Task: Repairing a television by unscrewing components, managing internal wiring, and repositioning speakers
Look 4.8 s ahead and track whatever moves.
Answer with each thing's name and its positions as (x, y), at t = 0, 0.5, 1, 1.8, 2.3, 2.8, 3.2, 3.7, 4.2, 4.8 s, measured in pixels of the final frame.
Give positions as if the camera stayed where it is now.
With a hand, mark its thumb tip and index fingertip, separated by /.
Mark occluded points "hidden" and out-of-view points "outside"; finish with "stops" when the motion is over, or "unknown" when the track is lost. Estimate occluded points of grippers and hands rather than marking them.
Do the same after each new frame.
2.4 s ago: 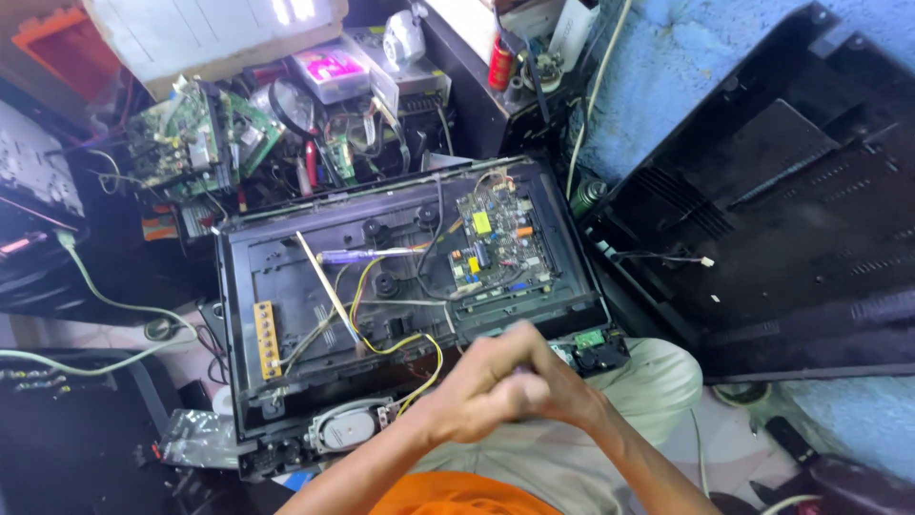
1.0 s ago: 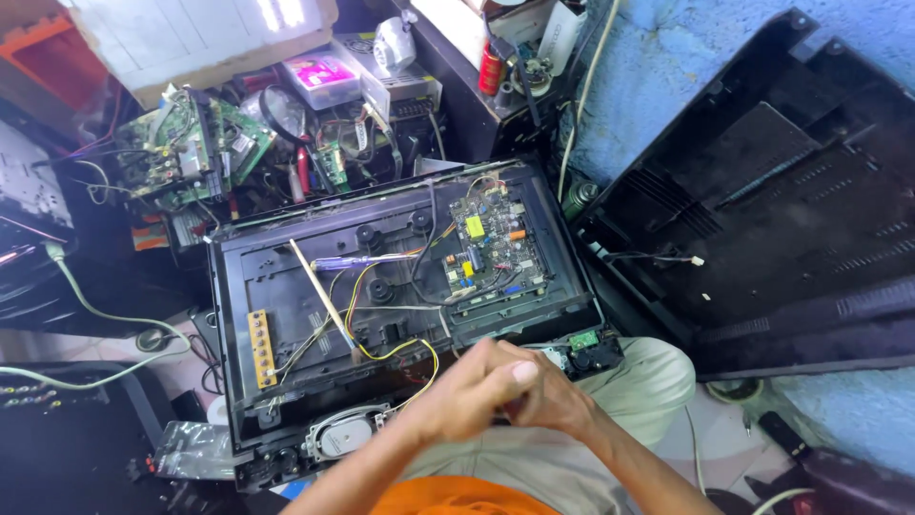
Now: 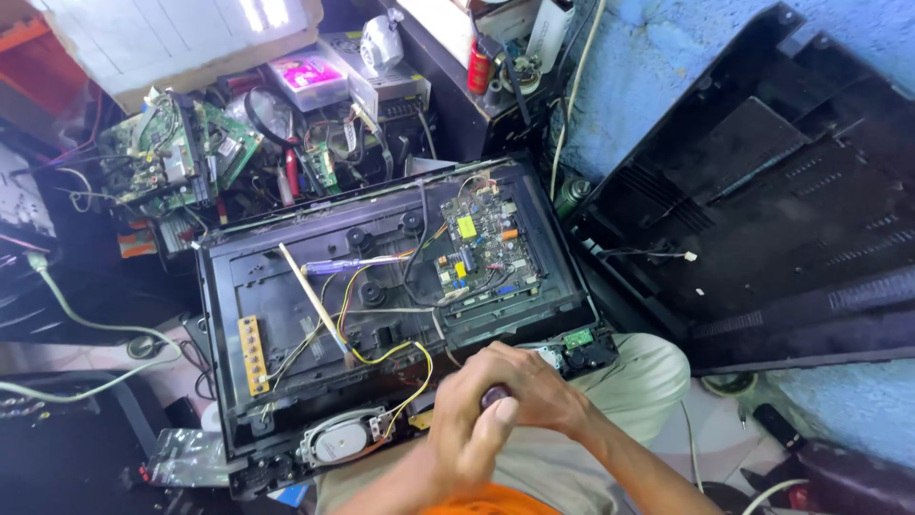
red and black screwdriver: (495, 396) (497, 383) (507, 387) (504, 389) (511, 380) (516, 393) (540, 368) (569, 337) (597, 307) (605, 317)
left hand: (513, 409)/(526, 395) (514, 392)/(519, 371) (524, 400)/(531, 374) (507, 389)/(524, 387) (530, 387)/(533, 364) (537, 399)/(531, 399) (521, 390)/(520, 402) (521, 367)/(524, 379) (630, 304)/(638, 312) (644, 313)/(642, 318)
right hand: (483, 407)/(473, 380) (480, 403)/(473, 369) (477, 411)/(461, 380) (479, 396)/(476, 379) (487, 387)/(484, 371) (521, 402)/(518, 389) (530, 404)/(527, 392) (534, 422)/(532, 410) (549, 434)/(548, 422) (559, 437)/(558, 426)

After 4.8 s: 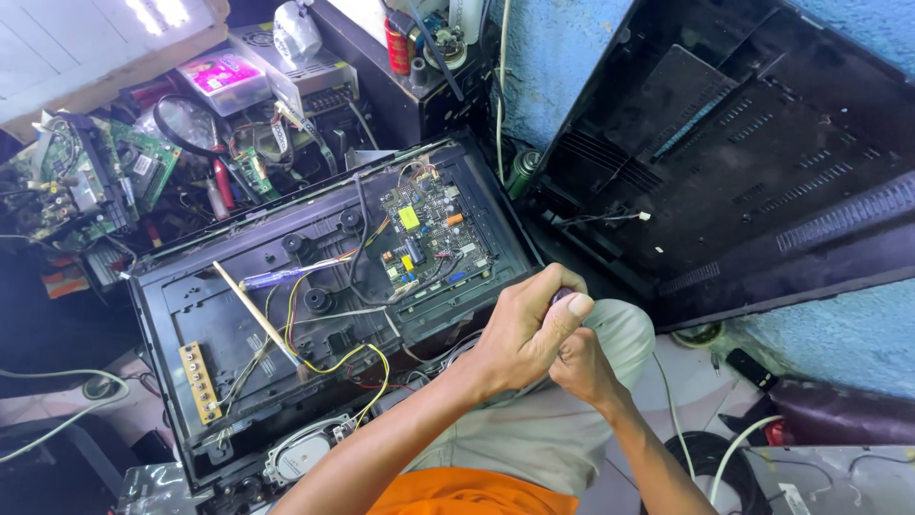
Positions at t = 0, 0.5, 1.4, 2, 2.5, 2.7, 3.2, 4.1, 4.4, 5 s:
red and black screwdriver: (563, 298) (574, 305) (573, 305) (577, 310) (581, 315) (573, 311) (562, 317) hidden hidden (544, 315)
left hand: (583, 298)/(586, 302) (595, 314)/(596, 307) (591, 317)/(593, 309) (595, 325)/(598, 316) (609, 340)/(602, 302) (607, 335)/(598, 286) (584, 333)/(574, 304) (585, 384)/(594, 352) (601, 395)/(593, 341) (550, 333)/(559, 328)
right hand: (542, 420)/(539, 409) (541, 413)/(539, 403) (548, 413)/(543, 403) (552, 415)/(548, 407) (553, 416)/(549, 408) (552, 412)/(549, 404) (555, 403)/(550, 395) (557, 388)/(553, 381) stops

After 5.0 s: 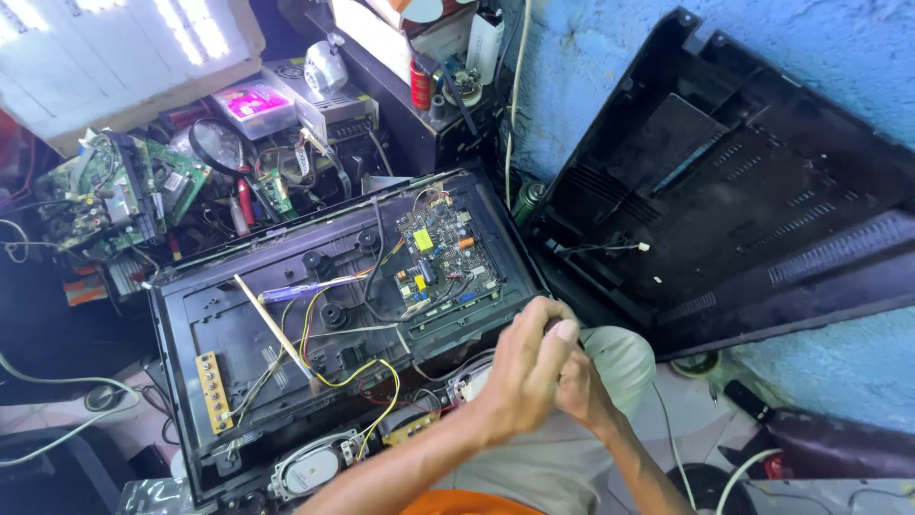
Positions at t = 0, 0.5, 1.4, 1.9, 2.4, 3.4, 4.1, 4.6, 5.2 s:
red and black screwdriver: (555, 326) (586, 361) (561, 324) (567, 334) (536, 310) outside outside outside outside
left hand: (565, 331)/(573, 328) (634, 393)/(609, 346) (580, 338)/(586, 329) (591, 335)/(590, 342) (539, 318)/(554, 323) outside outside outside outside/(153, 507)
right hand: (567, 401)/(561, 394) (570, 401)/(565, 394) (570, 399)/(564, 394) (548, 346)/(541, 341) (541, 350)/(533, 344) (340, 460)/(336, 436) (288, 503)/(296, 454) (283, 483)/(251, 481) (237, 501)/(259, 497)

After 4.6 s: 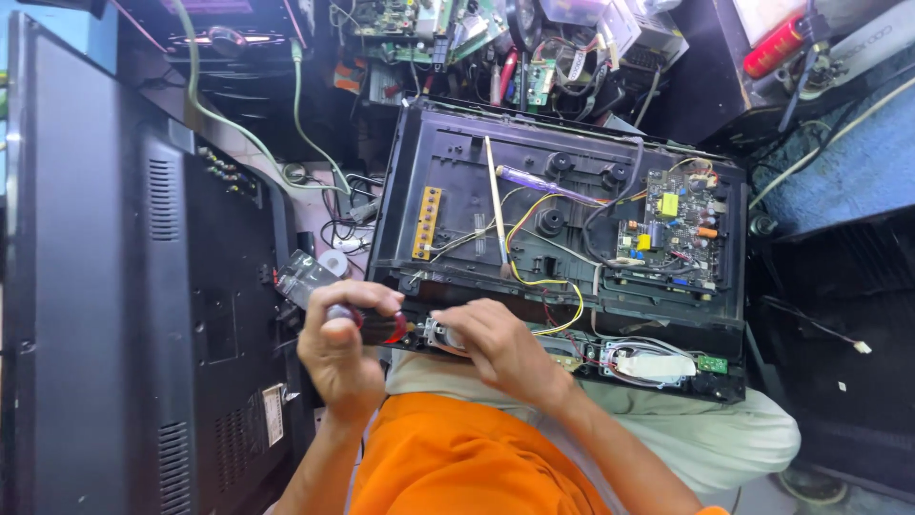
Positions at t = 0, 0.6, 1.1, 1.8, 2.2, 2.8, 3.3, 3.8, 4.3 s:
red and black screwdriver: (386, 328) (397, 313) (402, 313) (412, 306) (411, 314) (409, 329) (412, 330) (409, 339) (406, 337)
left hand: (330, 328)/(377, 302) (373, 301)/(400, 287) (389, 312)/(416, 294) (422, 324)/(418, 266) (438, 340)/(417, 297) (430, 346)/(409, 303) (431, 344)/(416, 300) (416, 361)/(417, 317) (425, 355)/(416, 310)
right hand: (459, 334)/(439, 314) (419, 322)/(430, 331) (422, 324)/(436, 332) (430, 329)/(424, 325) (438, 340)/(426, 328) (431, 340)/(429, 330) (433, 337)/(421, 326) (437, 334)/(410, 319) (433, 336)/(422, 325)

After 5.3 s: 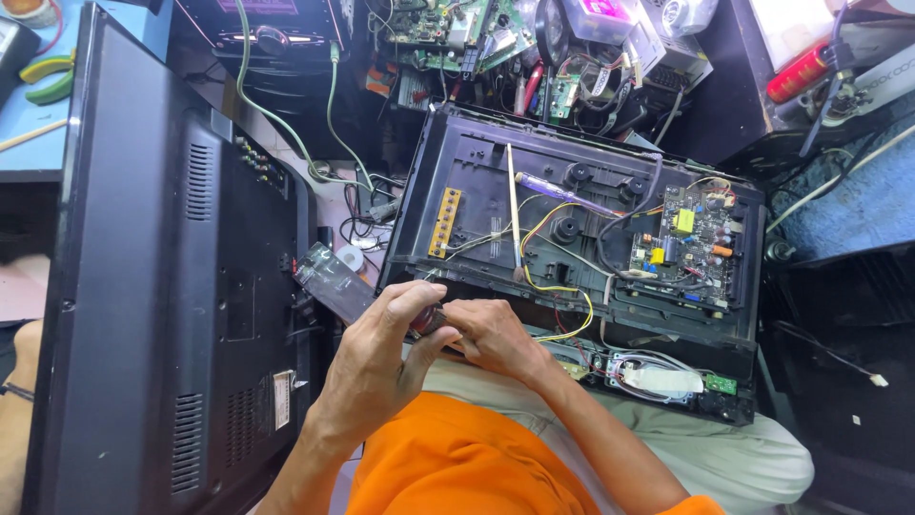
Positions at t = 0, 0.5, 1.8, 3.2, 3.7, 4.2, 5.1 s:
left hand: (453, 337)/(439, 288) (447, 336)/(436, 289) (453, 347)/(449, 301) (457, 337)/(423, 282) (453, 345)/(428, 284) (435, 348)/(428, 283) (456, 345)/(424, 288)
right hand: (457, 334)/(451, 327) (454, 333)/(455, 330) (451, 333)/(450, 330) (443, 337)/(443, 319) (424, 341)/(438, 315) (434, 330)/(441, 318) (424, 342)/(443, 318)

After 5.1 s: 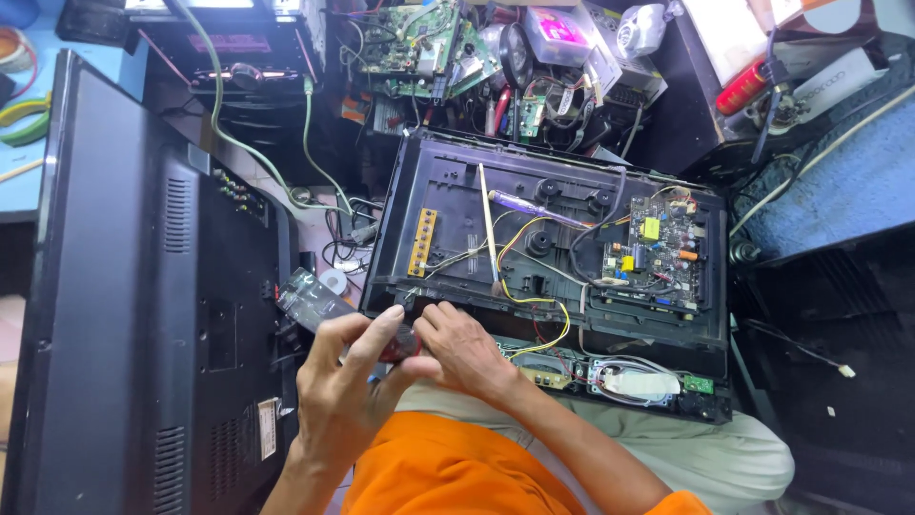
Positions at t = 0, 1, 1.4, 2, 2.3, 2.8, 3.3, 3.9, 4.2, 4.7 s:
red and black screwdriver: (400, 345) (384, 346) (343, 316) (426, 245) (427, 246) (423, 251) (462, 245) (499, 252) (505, 239) (497, 246)
oval speaker with yellow wires: hidden hidden (452, 351) (460, 346) (458, 348) (463, 351) (563, 317) (601, 281) (591, 269) (589, 261)
left hand: (434, 366)/(399, 314) (413, 351)/(355, 311) (295, 309)/(236, 291) (410, 269)/(363, 263) (408, 267)/(364, 262) (398, 265)/(359, 261) (446, 265)/(402, 265) (484, 282)/(472, 254) (518, 267)/(500, 231) (513, 205)/(483, 215)
right hand: (407, 362)/(424, 338) (419, 349)/(424, 342) (457, 330)/(453, 318) (465, 359)/(456, 345) (447, 374)/(444, 337) (461, 364)/(463, 322) (594, 296)/(555, 288) (645, 276)/(602, 260) (634, 271)/(598, 251) (625, 266)/(592, 250)

